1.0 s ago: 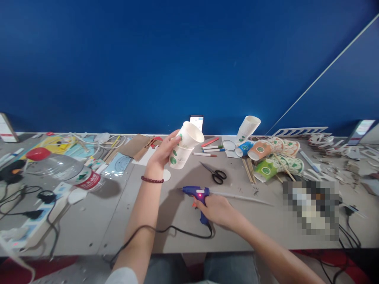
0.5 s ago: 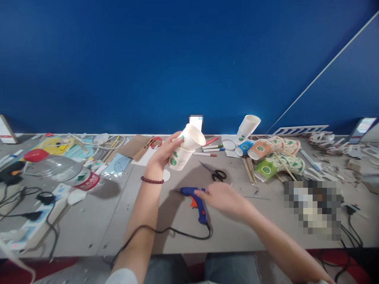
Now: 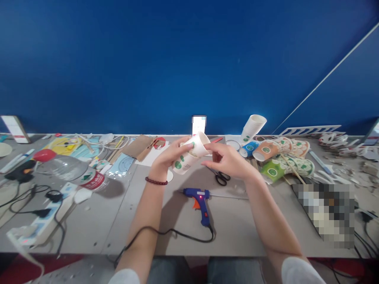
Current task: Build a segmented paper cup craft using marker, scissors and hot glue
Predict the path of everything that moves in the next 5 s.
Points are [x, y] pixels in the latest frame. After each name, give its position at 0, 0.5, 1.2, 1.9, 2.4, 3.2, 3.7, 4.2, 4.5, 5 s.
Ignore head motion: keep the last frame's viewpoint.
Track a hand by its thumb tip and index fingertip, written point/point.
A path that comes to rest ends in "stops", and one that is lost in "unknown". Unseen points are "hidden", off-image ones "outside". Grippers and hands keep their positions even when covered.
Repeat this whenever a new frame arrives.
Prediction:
left hand: [194, 145]/[200, 142] [196, 146]/[200, 144] [192, 139]/[198, 141] [192, 139]/[197, 143] [186, 133]/[200, 143] [188, 135]/[197, 144] [188, 136]/[197, 143] [189, 135]/[201, 141] [188, 135]/[199, 141] [187, 132]/[202, 140]
right hand: [203, 163]/[201, 153] [201, 163]/[201, 162] [200, 161]/[198, 160] [199, 161]/[196, 160] [199, 163]/[194, 160] [197, 164]/[193, 161] [198, 165]/[194, 157] [201, 160]/[197, 155] stops

